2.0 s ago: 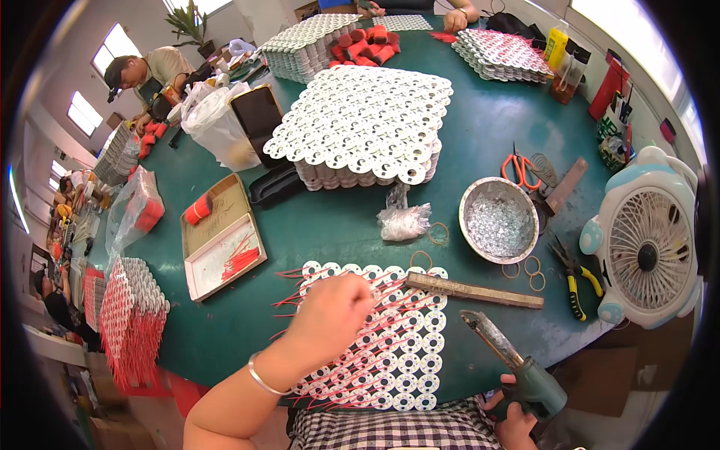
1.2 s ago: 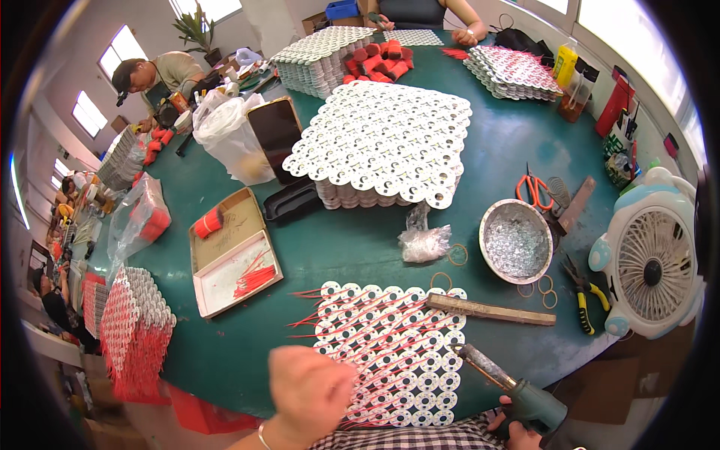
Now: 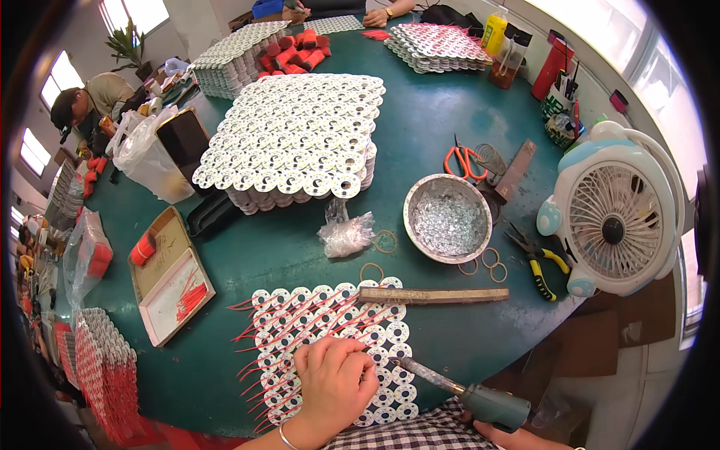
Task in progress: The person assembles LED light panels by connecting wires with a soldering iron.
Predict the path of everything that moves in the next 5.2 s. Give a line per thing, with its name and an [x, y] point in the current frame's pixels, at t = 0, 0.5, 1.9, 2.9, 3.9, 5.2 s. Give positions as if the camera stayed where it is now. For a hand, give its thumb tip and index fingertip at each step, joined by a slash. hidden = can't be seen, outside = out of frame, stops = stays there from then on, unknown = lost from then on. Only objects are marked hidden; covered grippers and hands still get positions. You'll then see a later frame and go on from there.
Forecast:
green soldering gun: [486, 403] [479, 403] [510, 314] stops
small bunch of red wires: hidden hidden hidden [205, 283] [188, 278] [228, 325]
left hand: [368, 370]/[366, 366] [370, 369]/[367, 366] [206, 294]/[199, 283] [201, 284]/[203, 279] [184, 274]/[189, 271] [224, 330]/[224, 321]
right hand: [470, 415]/[473, 396] [458, 417]/[461, 397] [501, 347]/[495, 315] [495, 348]/[491, 315] [492, 353]/[489, 320] [494, 354]/[486, 320]

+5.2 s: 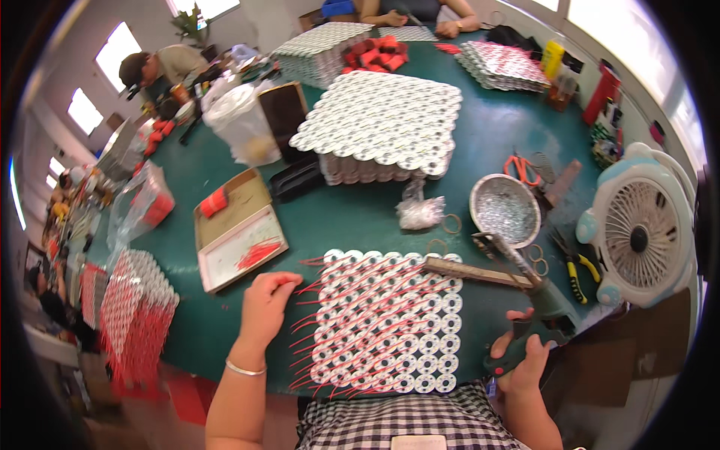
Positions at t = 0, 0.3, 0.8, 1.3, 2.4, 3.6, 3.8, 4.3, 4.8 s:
green soldering gun: [548, 304] [551, 305] [502, 330] [497, 330] [515, 393] [505, 401] [522, 402] [509, 405] [505, 404]
small bunch of red wires: [295, 279] [354, 309] [447, 370] [445, 367] [422, 350] [427, 350] [426, 354] stops
left hand: [290, 282]/[291, 275] [362, 326]/[367, 315] [448, 383]/[459, 376] [441, 374]/[450, 369] [413, 358]/[418, 352] [416, 356]/[421, 353] [416, 357]/[421, 356] [422, 364]/[422, 360] [421, 362]/[419, 363]
right hand: [532, 336]/[528, 308] [539, 339]/[527, 312] [499, 366]/[479, 329] [498, 365]/[469, 335] [495, 405]/[501, 383] [489, 419]/[500, 387] [499, 414]/[505, 387] [488, 415]/[498, 395] [496, 414]/[501, 389]

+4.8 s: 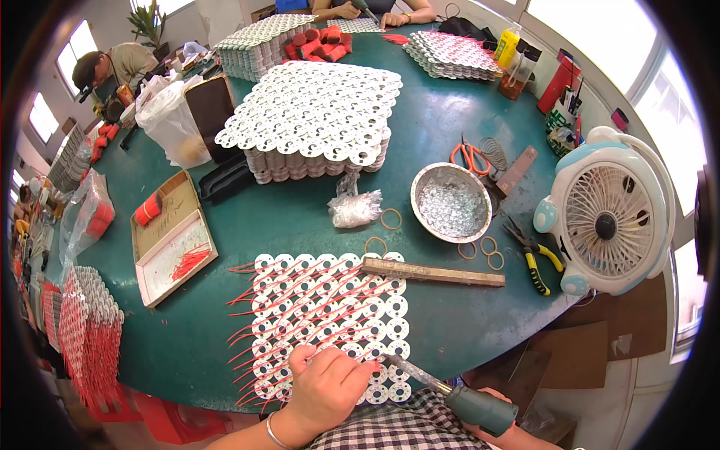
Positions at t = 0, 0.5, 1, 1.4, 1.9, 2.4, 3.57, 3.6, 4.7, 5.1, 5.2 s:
green soldering gun: [472, 405] [495, 397] [472, 410] [484, 410] [481, 414] [474, 417] [476, 417] [476, 417] [484, 424] [474, 427] [473, 429]
small bunch of red wires: [375, 366] [373, 378] [374, 378] [373, 376] [377, 383] [378, 381] [374, 395] [374, 395] [380, 399] stops
left hand: [371, 371]/[368, 372] [358, 382]/[366, 379] [369, 384]/[366, 383] [364, 384]/[368, 381] [371, 389]/[374, 387] [371, 387]/[370, 389] [363, 403]/[369, 399] [363, 403]/[369, 399] [367, 406]/[375, 403] stops
right hand: [464, 417]/[466, 391] [479, 421]/[475, 400] [458, 429]/[461, 407] [461, 430]/[463, 410] [463, 433]/[467, 415] [463, 431]/[465, 414] [462, 437]/[463, 417] [462, 438]/[463, 418] [470, 443]/[469, 427] [463, 439]/[463, 427] [463, 439]/[462, 427]

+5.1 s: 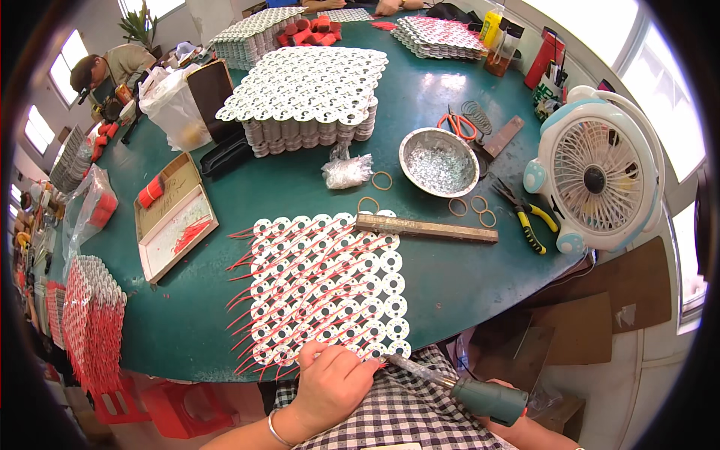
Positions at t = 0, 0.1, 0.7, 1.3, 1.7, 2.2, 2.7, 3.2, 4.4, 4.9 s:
green soldering gun: [479, 397] [478, 399] [519, 335] [501, 299] [487, 284] [494, 335] [479, 341] [487, 336] [481, 343] [503, 340]
small bunch of red wires: [379, 363] [379, 365] [325, 365] [416, 337] [411, 312] [383, 272] [383, 272] [382, 272] [393, 277] [390, 279]
left hand: [367, 372]/[374, 368] [367, 373]/[374, 368] [312, 367]/[316, 365] [411, 346]/[418, 344] [405, 318]/[408, 315] [370, 284]/[379, 276] [370, 288]/[383, 276] [370, 286]/[382, 275] [383, 290]/[390, 284] [385, 289]/[385, 286]
right hand: [469, 411]/[467, 397] [469, 411]/[467, 397] [501, 370]/[491, 341] [480, 352]/[464, 303] [468, 321]/[448, 290] [478, 351]/[478, 328] [460, 366]/[470, 327] [466, 356]/[476, 323] [463, 363]/[474, 338] [475, 359]/[481, 333]

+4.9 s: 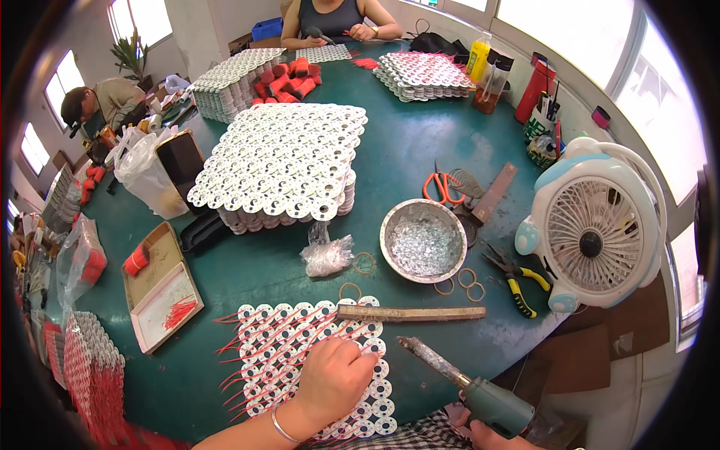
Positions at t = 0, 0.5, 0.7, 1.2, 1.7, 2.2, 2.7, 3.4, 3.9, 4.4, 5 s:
green soldering gun: [489, 403] [475, 413] [470, 410] [465, 414] [477, 418] [471, 420] [516, 325] [496, 316] [497, 318] [494, 317] [500, 316]
small bunch of red wires: [376, 357] [371, 368] [370, 369] [371, 371] [374, 372] [378, 371] hidden hidden hidden hidden hidden
small bunch of red wires: hidden hidden hidden hidden hidden hidden hidden hidden [198, 304] [185, 280] [192, 283]
left hand: [371, 365]/[370, 364] [361, 381]/[367, 374] [362, 382]/[368, 375] [362, 383]/[369, 376] [368, 384]/[372, 379] [372, 383]/[375, 378] [368, 384]/[372, 370] [197, 315]/[193, 300] [197, 313]/[199, 306] [190, 291]/[189, 284] [188, 289]/[189, 285]
right hand: [462, 421]/[467, 397] [455, 431]/[464, 407] [451, 429]/[460, 405] [452, 431]/[464, 403] [455, 437]/[465, 410] [458, 433]/[462, 411] [505, 357]/[494, 326] [487, 348]/[475, 318] stops

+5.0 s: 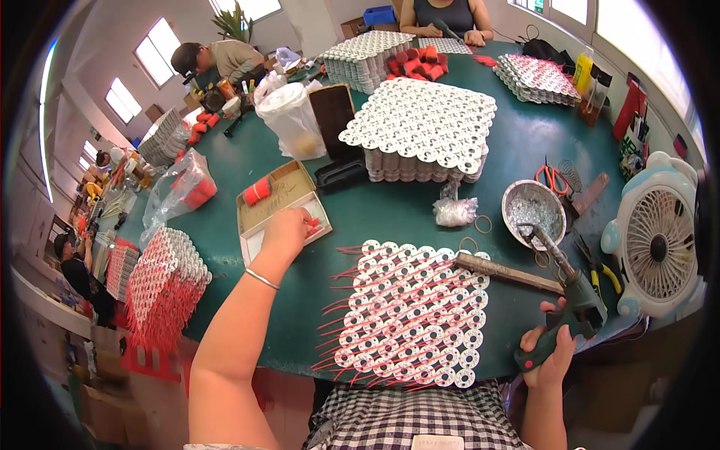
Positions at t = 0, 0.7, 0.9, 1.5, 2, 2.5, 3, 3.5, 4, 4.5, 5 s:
green soldering gun: [581, 298] [579, 300] [579, 301] [579, 297] [579, 307] [517, 341] [590, 313] [577, 302] [579, 311] [564, 339] [527, 333]
small bunch of red wires: [312, 223] [309, 216] [304, 212] [315, 229] [355, 269] [465, 365] [479, 377] [494, 391] [512, 406] [455, 355] [440, 343]
left hand: [307, 227]/[307, 224] [303, 221]/[307, 215] [303, 218]/[305, 211] [319, 235]/[322, 227] [355, 275]/[360, 267] [461, 373]/[469, 369] [542, 443]/[552, 442] outside [499, 408]/[514, 397] [439, 353]/[456, 348] [427, 348]/[436, 344]

